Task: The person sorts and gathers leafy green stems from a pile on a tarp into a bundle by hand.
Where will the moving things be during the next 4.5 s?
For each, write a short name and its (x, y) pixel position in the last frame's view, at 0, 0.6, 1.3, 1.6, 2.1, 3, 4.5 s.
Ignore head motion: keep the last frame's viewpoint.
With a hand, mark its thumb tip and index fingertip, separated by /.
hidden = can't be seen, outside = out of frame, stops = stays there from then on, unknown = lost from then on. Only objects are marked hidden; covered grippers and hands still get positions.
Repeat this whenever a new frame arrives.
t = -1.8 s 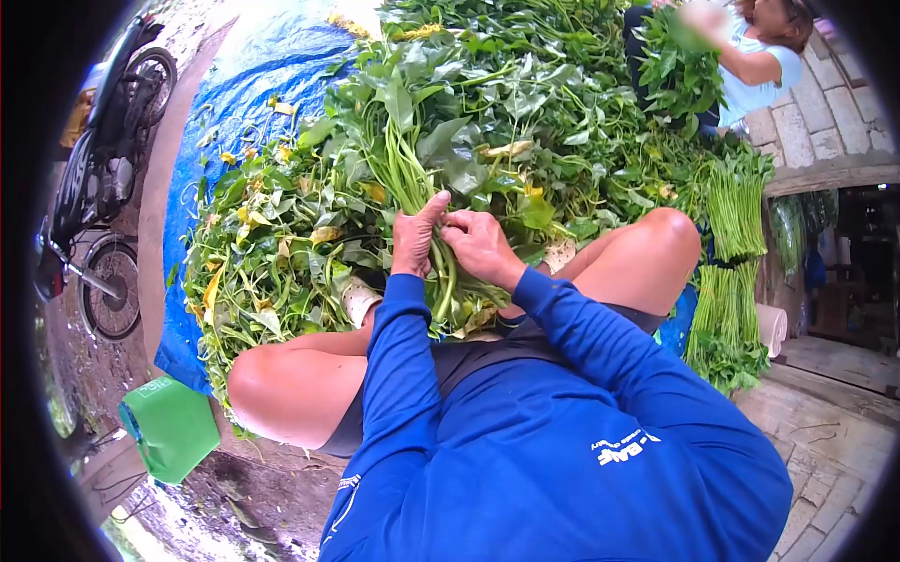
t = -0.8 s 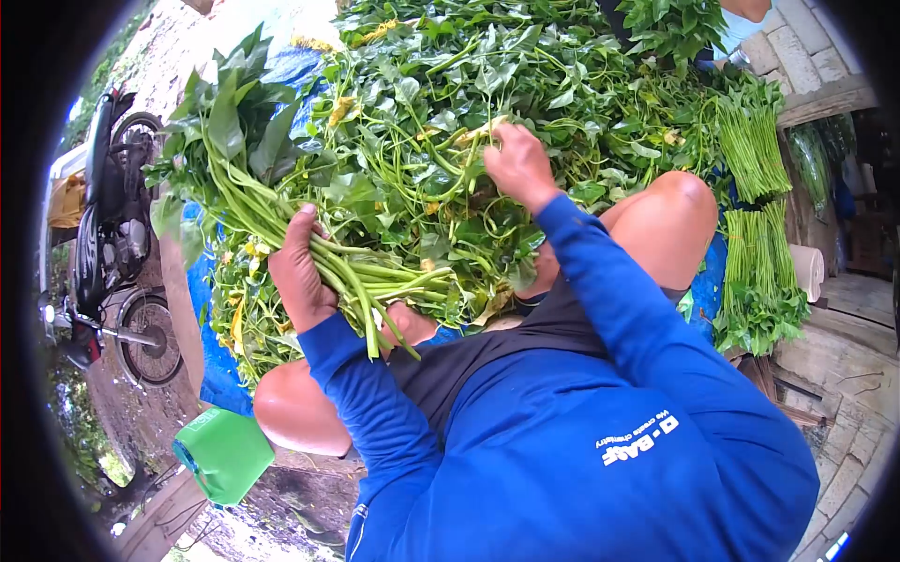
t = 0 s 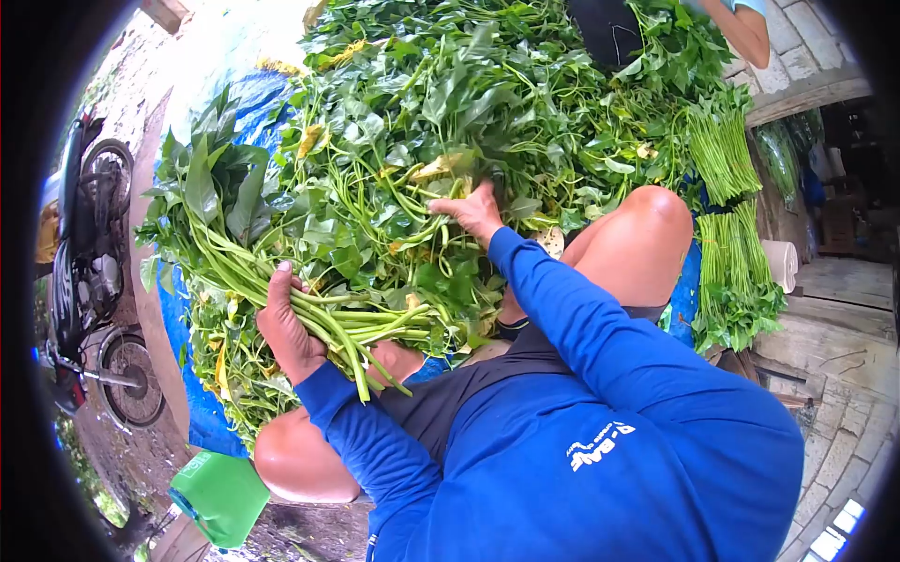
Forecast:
bundle of leafy green stems: (242, 264) (295, 224) (306, 221) (323, 213) (362, 134) (248, 215) (318, 242)
tangled clump of leafy greens: (471, 140) (404, 146) (450, 151) (432, 143) (444, 115) (414, 141) hidden
left hand: (283, 266)/(292, 277) (329, 235)/(321, 235) (341, 234)/(330, 237) (361, 228)/(354, 229) (402, 149)/(402, 146) (299, 212)/(305, 229) (361, 246)/(365, 253)
right hand: (435, 208)/(477, 187) (355, 233)/(391, 178) (439, 200)/(466, 196) (420, 209)/(431, 200) (449, 118)/(450, 115) (444, 120)/(440, 120) (511, 24)/(483, 23)

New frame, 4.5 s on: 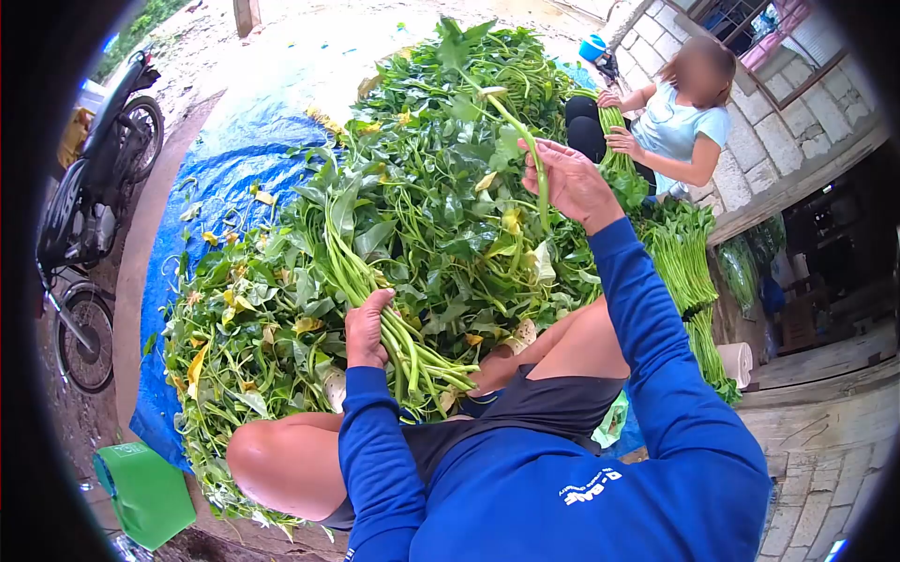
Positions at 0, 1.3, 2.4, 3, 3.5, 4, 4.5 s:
bundle of leafy green stems: (352, 274) (362, 284) (365, 294) (280, 282) (175, 261) (190, 247) (228, 244)
leafy green stem: (512, 121) (458, 169) (369, 286) hidden hidden hidden hidden
leafy green stem: hidden hidden hidden hidden hidden (428, 196) (437, 159)
left hand: (388, 288)/(387, 295) (394, 304)/(393, 307) (396, 307)/(395, 312) (316, 279)/(318, 289) (221, 262)/(218, 268) (218, 255)/(215, 259) (268, 252)/(265, 266)
right hand: (542, 149)/(525, 144) (482, 262)/(476, 245) (413, 352)/(405, 342) (426, 355)/(420, 341) (402, 385)/(395, 376) (475, 202)/(475, 205) (497, 150)/(498, 151)

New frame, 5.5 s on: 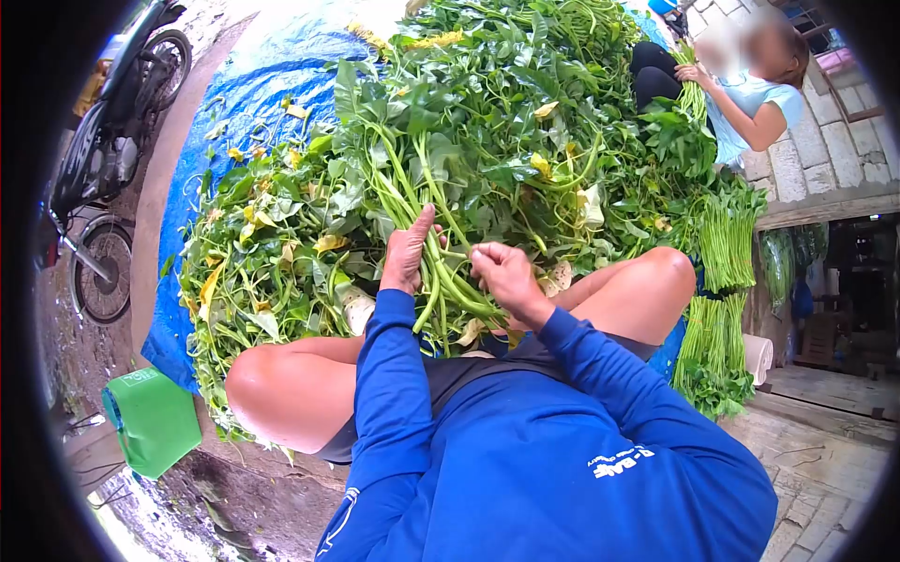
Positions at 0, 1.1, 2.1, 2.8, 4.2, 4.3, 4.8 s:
bundle of leafy green stems: (399, 204) (367, 196) (346, 194) (366, 191) (414, 229) (405, 224) (417, 193)
left hand: (428, 205)/(434, 221) (396, 201)/(399, 210) (375, 197)/(378, 205) (401, 199)/(403, 211) (440, 251)/(439, 251) (435, 246)/(434, 246) (437, 240)/(396, 216)
right hand: (473, 257)/(467, 258) (486, 254)/(488, 254) (647, 91)/(640, 92) (627, 164)/(610, 155) (443, 280)/(439, 272) (451, 252)/(455, 237) (440, 172)/(454, 160)

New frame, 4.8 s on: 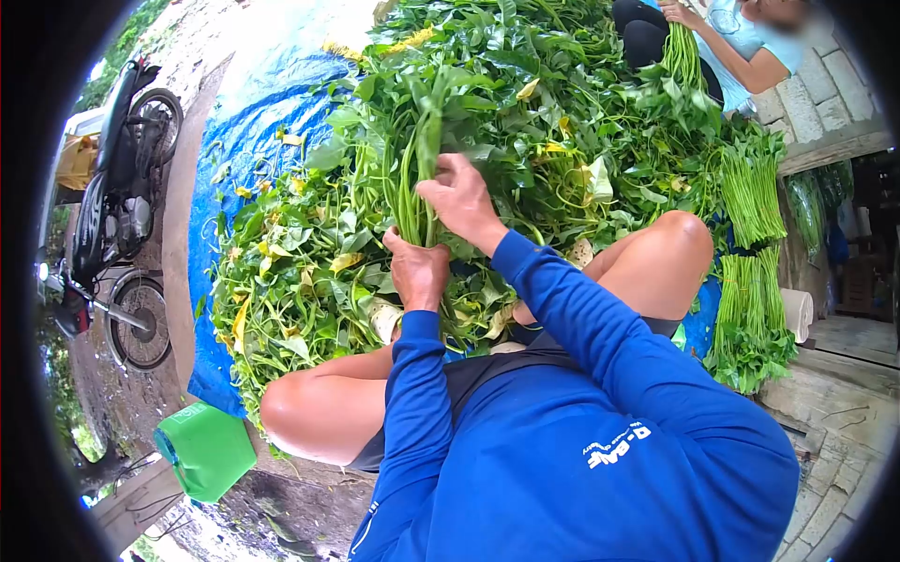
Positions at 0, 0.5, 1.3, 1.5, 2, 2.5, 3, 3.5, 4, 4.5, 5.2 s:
bundle of leafy green stems: (408, 204) (374, 225) (324, 244) (328, 240) (337, 232) (360, 218) (412, 233) (405, 222) (343, 216) (293, 216) (278, 228)
leafy green stem: hidden hidden (473, 136) (478, 133) outside (465, 46) (420, 210) hidden hidden hidden hidden
left hand: (438, 245)/(394, 229) (405, 251)/(402, 250) (361, 246)/(365, 249) (363, 243)/(368, 245) (374, 240)/(381, 242) (400, 232)/(405, 232) (429, 235)/(441, 238) (437, 233)/(440, 233) (384, 217)/(382, 214) (326, 218)/(336, 215) (298, 231)/(307, 228)
right hand: (423, 180)/(438, 163) (480, 171)/(482, 175) (520, 181)/(523, 163) (552, 127)/(545, 142) (646, 109)/(622, 85) (541, 142)/(532, 123) (466, 272)/(456, 258) (468, 278)/(457, 250) (483, 271)/(479, 262) (505, 336)/(509, 333) (486, 346)/(485, 342)

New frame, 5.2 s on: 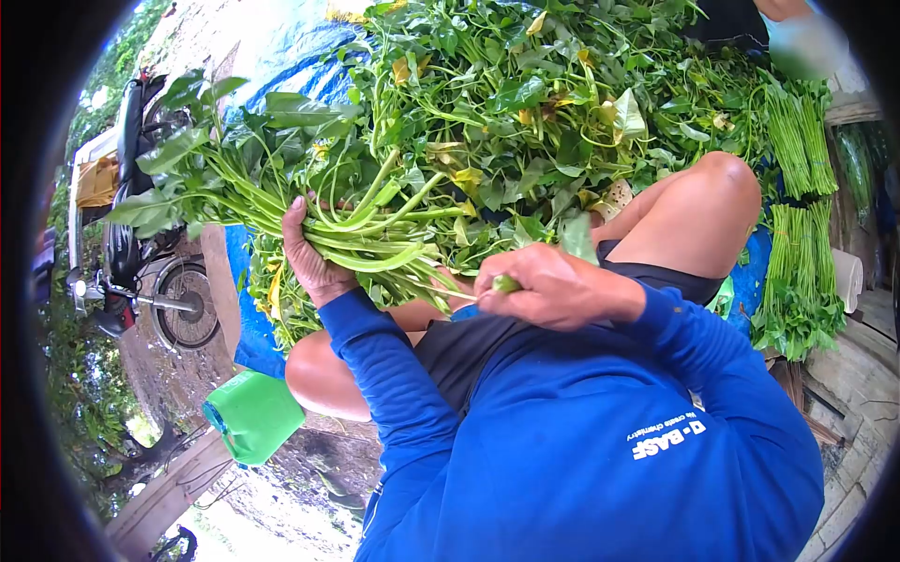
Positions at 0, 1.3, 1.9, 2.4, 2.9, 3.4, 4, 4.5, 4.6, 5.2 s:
bundle of leafy green stems: (267, 204) (299, 210) (306, 211) (292, 221) (287, 213) (266, 218) (263, 240) (301, 203) (316, 189) (333, 162)
thin leafy green stem: hidden hidden hidden hidden hidden hidden (424, 114) (400, 61) (393, 49) hidden
left hand: (298, 201)/(308, 196) (342, 180)/(341, 181) (339, 180)/(341, 181) (310, 200)/(313, 202) (300, 204)/(307, 205) (296, 208)/(303, 207) (279, 219)/(288, 217) (332, 188)/(337, 187) (350, 183)/(352, 182) (389, 176)/(380, 165)
right hand: (488, 302)/(491, 297) (435, 245)/(424, 235) (411, 258)/(407, 249) (489, 261)/(490, 253) (431, 238)/(426, 236) (428, 248)/(432, 258) (457, 125)/(460, 124) (433, 91)/(430, 88) (423, 86)/(424, 75) (371, 171)/(380, 171)

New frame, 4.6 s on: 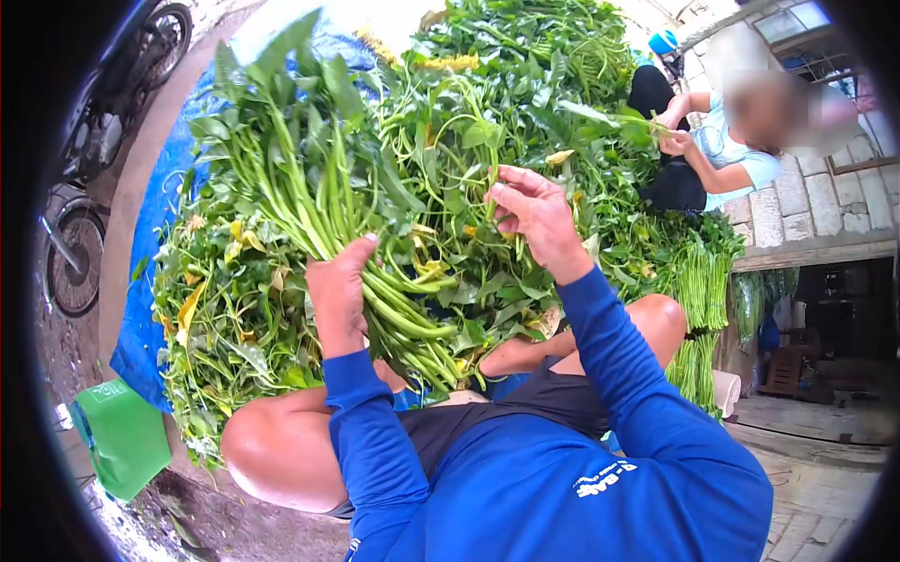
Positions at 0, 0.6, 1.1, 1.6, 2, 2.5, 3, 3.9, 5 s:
bundle of leafy green stems: (321, 225) (384, 214) (329, 223) (370, 201) (381, 198) (369, 200) (347, 205) (378, 210) (426, 229)
handful of leafy green stems: hidden hidden (508, 173) (506, 186) (504, 183) (499, 171) (517, 153) (526, 208) (526, 208)
left hand: (366, 239)/(361, 237) (445, 261)/(422, 241) (375, 243)/(365, 238) (408, 234)/(392, 222) (420, 231)/(401, 216) (412, 226)/(391, 211) (394, 228)/(374, 213) (420, 233)/(410, 233) (470, 259)/(463, 250)
right hand: (497, 187)/(493, 173) (424, 246)/(427, 249) (545, 188)/(570, 168) (550, 195)/(584, 186) (543, 188)/(585, 167) (500, 207)/(519, 163) (526, 191)/(538, 156) (602, 208)/(598, 208) (507, 290)/(494, 268)

